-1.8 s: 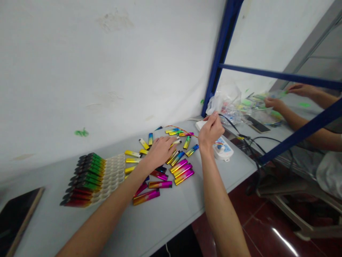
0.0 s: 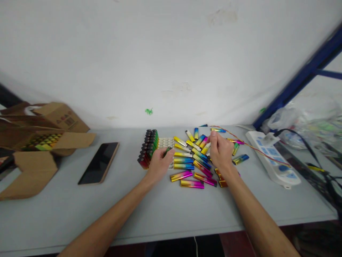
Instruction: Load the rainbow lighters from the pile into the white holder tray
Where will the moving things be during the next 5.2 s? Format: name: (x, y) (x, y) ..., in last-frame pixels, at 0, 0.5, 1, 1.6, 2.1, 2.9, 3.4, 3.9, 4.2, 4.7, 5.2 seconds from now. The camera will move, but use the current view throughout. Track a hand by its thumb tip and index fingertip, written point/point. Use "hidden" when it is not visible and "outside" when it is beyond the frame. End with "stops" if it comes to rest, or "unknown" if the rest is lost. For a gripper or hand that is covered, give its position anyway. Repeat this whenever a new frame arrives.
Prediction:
green gradient lighter: (166, 152) (173, 151) (137, 162) (147, 161) hidden hidden hidden hidden hidden hidden hidden
green gradient lighter: (235, 148) (235, 148) (235, 148) (235, 148) (235, 148) (238, 146) (180, 145) (166, 153) (172, 153) (134, 175) (145, 163)
left hand: (176, 149)/(169, 160) (186, 150)/(179, 159) (144, 150)/(146, 152) (153, 160)/(153, 155) (165, 158)/(169, 151) (237, 146)/(238, 143) (190, 146)/(186, 150) (174, 149)/(169, 160) (182, 148)/(177, 162) (142, 155)/(143, 165) (148, 166)/(148, 158)
right hand: (213, 133)/(208, 144) (189, 145)/(190, 148) (171, 169)/(167, 163) (172, 165)/(170, 161) (221, 127)/(216, 131) (298, 127)/(272, 136) (251, 128)/(247, 144) (220, 133)/(222, 148) (210, 135)/(212, 148) (178, 157)/(176, 156) (176, 158)/(174, 158)

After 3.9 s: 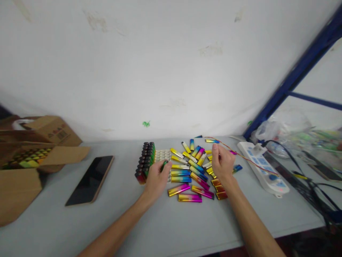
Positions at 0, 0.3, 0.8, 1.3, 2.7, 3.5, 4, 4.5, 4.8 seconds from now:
white holder tray: (159, 158) (159, 158) (159, 158) (159, 158) (159, 158) (159, 158) (157, 167) stops
green gradient lighter: (163, 166) (169, 166) (131, 191) (143, 178) (145, 178) hidden hidden hidden hidden
left hand: (171, 162)/(166, 173) (179, 161)/(174, 176) (141, 170)/(140, 180) (146, 181)/(145, 172) (149, 178)/(152, 175) (152, 156)/(151, 144) (158, 150)/(152, 138) (153, 150)/(153, 145) (151, 150)/(151, 145)
right hand: (214, 146)/(217, 159) (205, 148)/(208, 159) (175, 170)/(173, 169) (173, 171)/(171, 171) (176, 168)/(173, 167) (178, 167)/(175, 166) (173, 170)/(171, 168) (160, 182)/(163, 173) (156, 183)/(160, 172)

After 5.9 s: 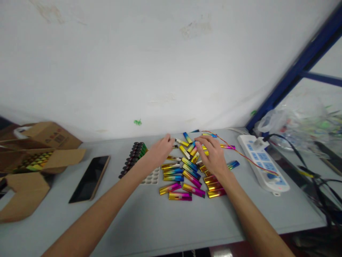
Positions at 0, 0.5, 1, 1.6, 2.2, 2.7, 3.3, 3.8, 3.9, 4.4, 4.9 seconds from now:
gold and silver lighter: (173, 146) (161, 152) (159, 164) (148, 147) (147, 148) (148, 148) (149, 148) (149, 148) (149, 148) (149, 148) hidden
gold and silver lighter: (174, 158) (174, 158) (174, 158) (174, 158) (174, 158) (174, 158) (175, 158) (166, 151) (164, 153) (157, 158) (148, 147)
left hand: (171, 147)/(172, 147) (166, 150)/(169, 154) (162, 155)/(162, 169) (154, 142)/(154, 142) (151, 146)/(151, 146) (149, 148)/(151, 149) (173, 158)/(176, 155) (173, 153)/(171, 150) (168, 149)/(169, 153) (160, 152)/(159, 163) (154, 142)/(155, 144)
right hand: (197, 145)/(193, 140) (193, 148)/(189, 146) (188, 152)/(184, 151) (160, 189)/(157, 175) (154, 199)/(150, 180) (153, 197)/(150, 180) (197, 146)/(200, 156) (195, 146)/(203, 162) (193, 148)/(202, 163) (189, 152)/(199, 166) (184, 155)/(195, 165)

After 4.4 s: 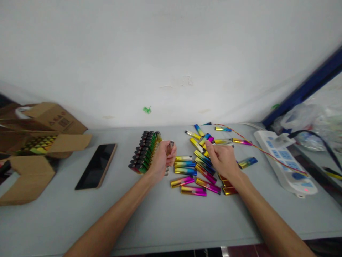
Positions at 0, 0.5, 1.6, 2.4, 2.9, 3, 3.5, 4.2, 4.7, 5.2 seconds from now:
gold and silver lighter: (170, 148) (165, 134) (158, 139) (160, 139) (160, 139) (160, 139) (160, 139) hidden hidden hidden
gold and silver lighter: (183, 158) (183, 158) (183, 158) (184, 157) (179, 150) (177, 152) (173, 152) (159, 138) (158, 142) (158, 142)
left hand: (174, 142)/(171, 154) (171, 128)/(170, 132) (162, 138)/(161, 140) (189, 158)/(188, 160) (185, 144)/(183, 148) (182, 141)/(181, 153) (178, 144)/(176, 157) (166, 136)/(164, 135) (161, 141)/(160, 141) (162, 142)/(164, 138)
right hand: (206, 144)/(216, 159) (200, 147)/(211, 159) (203, 146)/(211, 162) (205, 142)/(207, 143) (207, 142)/(207, 142) (206, 142)/(207, 143) (205, 143)/(206, 145) (205, 143)/(214, 158) (207, 143)/(216, 159) (211, 140)/(218, 158)

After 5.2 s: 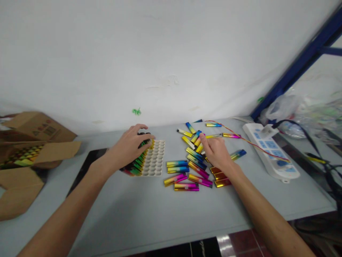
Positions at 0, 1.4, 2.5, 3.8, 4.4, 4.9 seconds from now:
gold and silver lighter: (188, 142) (188, 145) (161, 154) (147, 146) stops
left hand: (153, 142)/(155, 139) (186, 146)/(187, 147) (165, 145)/(163, 160) (149, 147)/(151, 147) (153, 147)/(153, 144) (129, 129)/(136, 128)
right hand: (199, 136)/(208, 153) (216, 126)/(213, 129) (199, 136)/(211, 152) (197, 139)/(196, 138) (198, 138)/(196, 138) (193, 142)/(191, 143)

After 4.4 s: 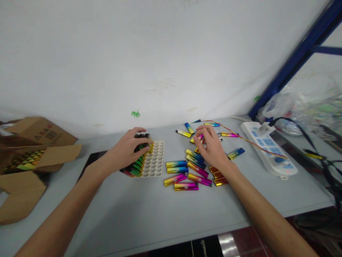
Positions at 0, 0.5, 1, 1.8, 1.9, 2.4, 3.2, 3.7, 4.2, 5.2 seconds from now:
gold and silver lighter: (183, 133) (183, 133) (183, 133) (183, 133) (183, 133) (183, 133) (183, 133) (183, 133) (183, 133) (176, 144)
left hand: (152, 148)/(153, 145) (129, 131)/(135, 130) (128, 138)/(136, 136) (129, 140)/(135, 137) (129, 140)/(135, 137) (131, 140)/(135, 137) (131, 140)/(136, 137) (131, 140)/(135, 136) (118, 134)/(115, 124) (177, 140)/(175, 138)
right hand: (196, 138)/(194, 138) (191, 142)/(190, 143) (175, 155)/(173, 151) (159, 171)/(158, 164) (159, 171)/(158, 164) (159, 170)/(157, 163) (159, 170)/(156, 166) (159, 170)/(157, 166) (184, 141)/(187, 147) (212, 126)/(212, 141)

